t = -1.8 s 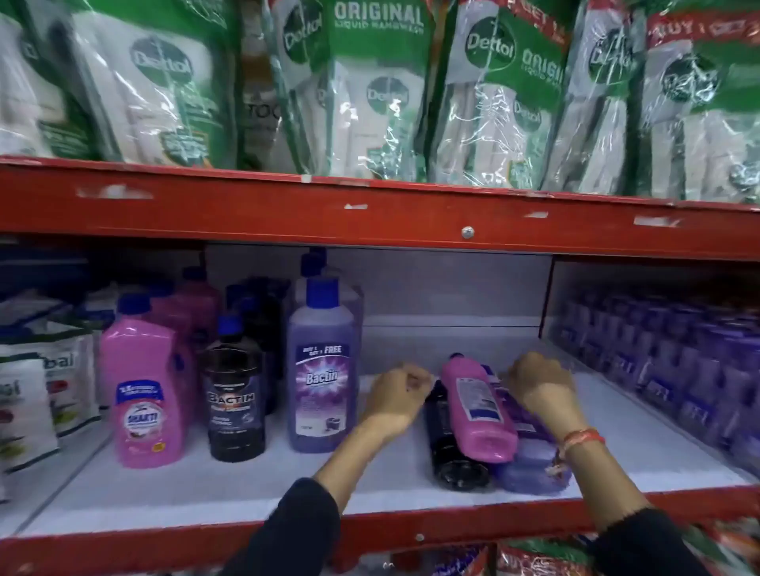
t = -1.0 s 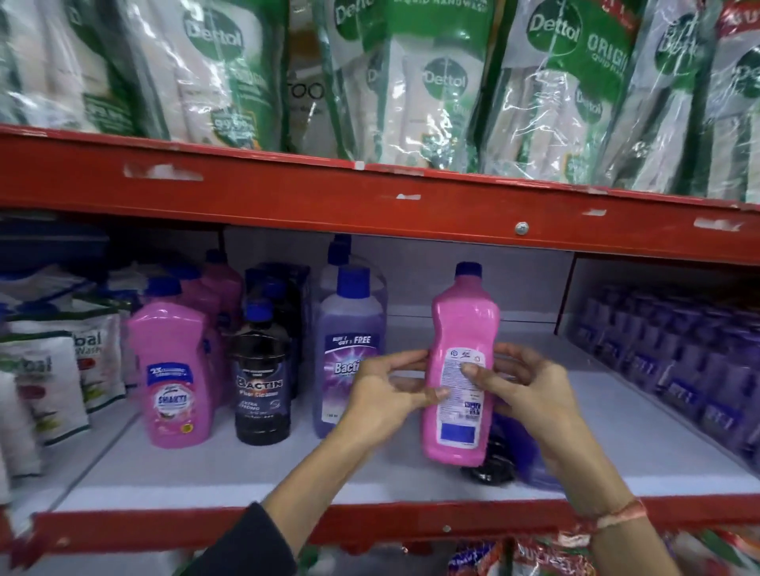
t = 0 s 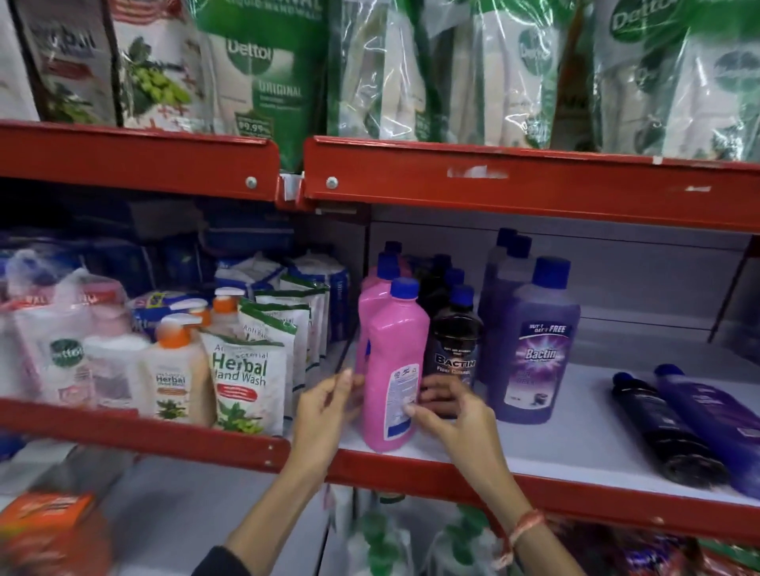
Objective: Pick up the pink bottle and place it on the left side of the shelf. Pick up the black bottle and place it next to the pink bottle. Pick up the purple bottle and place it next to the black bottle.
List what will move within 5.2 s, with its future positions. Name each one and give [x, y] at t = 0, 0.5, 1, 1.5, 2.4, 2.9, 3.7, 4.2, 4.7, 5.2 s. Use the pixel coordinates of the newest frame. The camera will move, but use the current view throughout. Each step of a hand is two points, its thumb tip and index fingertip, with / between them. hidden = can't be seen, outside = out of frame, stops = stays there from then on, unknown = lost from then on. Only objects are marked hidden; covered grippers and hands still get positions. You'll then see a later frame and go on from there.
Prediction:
pink Shakti cleaner bottle: [394, 366] [390, 368] [382, 361] stops
black Bactin cleaner bottle: [450, 369] [667, 430] [667, 430] [667, 430] [652, 407] [495, 374] [483, 390] [469, 378] stops
purple Bactin cleaner bottle: [718, 428] [718, 428] [718, 428] [718, 428] [718, 428] [718, 428] [718, 428] [718, 428] [718, 428] [738, 438]
left hand: [359, 375]/[371, 379] [386, 414]/[373, 369] [389, 404]/[345, 366] [583, 421]/[571, 412] [649, 464]/[617, 424] [488, 441]/[469, 386] [488, 436]/[453, 366] [454, 419]/[434, 350] [594, 406]/[604, 382] [723, 416]/[694, 432]
right hand: [405, 407]/[420, 386] [386, 437]/[381, 405] [393, 417]/[395, 384] [693, 434]/[692, 441] [654, 438]/[655, 409] [501, 416]/[510, 364] [485, 450]/[479, 395] [473, 424]/[490, 360] [634, 405]/[622, 385] [756, 419]/outside

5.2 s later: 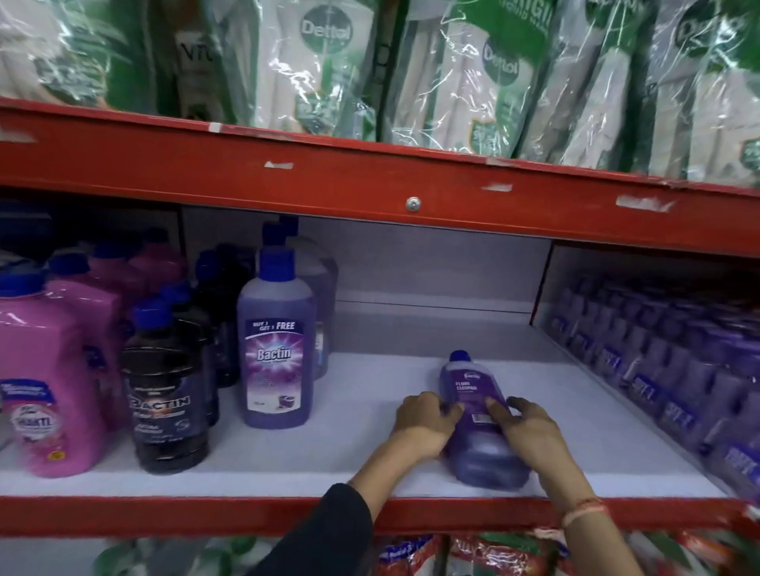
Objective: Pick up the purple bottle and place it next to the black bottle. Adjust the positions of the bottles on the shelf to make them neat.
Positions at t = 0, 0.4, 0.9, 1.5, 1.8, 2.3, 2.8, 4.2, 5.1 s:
black Bactin cleaner bottle: [164, 392] [164, 392] [164, 392] [164, 392] [164, 392] [164, 392] [164, 392] [129, 393] [121, 414]
purple Bactin cleaner bottle: [479, 422] [458, 391] [319, 377] [293, 383] [294, 384] [289, 371] [273, 377] stops
left hand: [463, 403]/[447, 419] [450, 428]/[437, 379] [303, 440]/[275, 370] [249, 416]/[259, 422] [289, 450]/[274, 393] [290, 435]/[247, 383] [167, 432]/[180, 401] [69, 467]/[35, 389] [97, 519]/[92, 435]
right hand: [489, 403]/[507, 405] [464, 397]/[498, 378] [316, 409]/[347, 361] [290, 425]/[322, 380] [271, 481]/[290, 420] [300, 440]/[320, 386] [238, 473]/[265, 413] [122, 449]/[163, 366] [221, 465]/[254, 391]

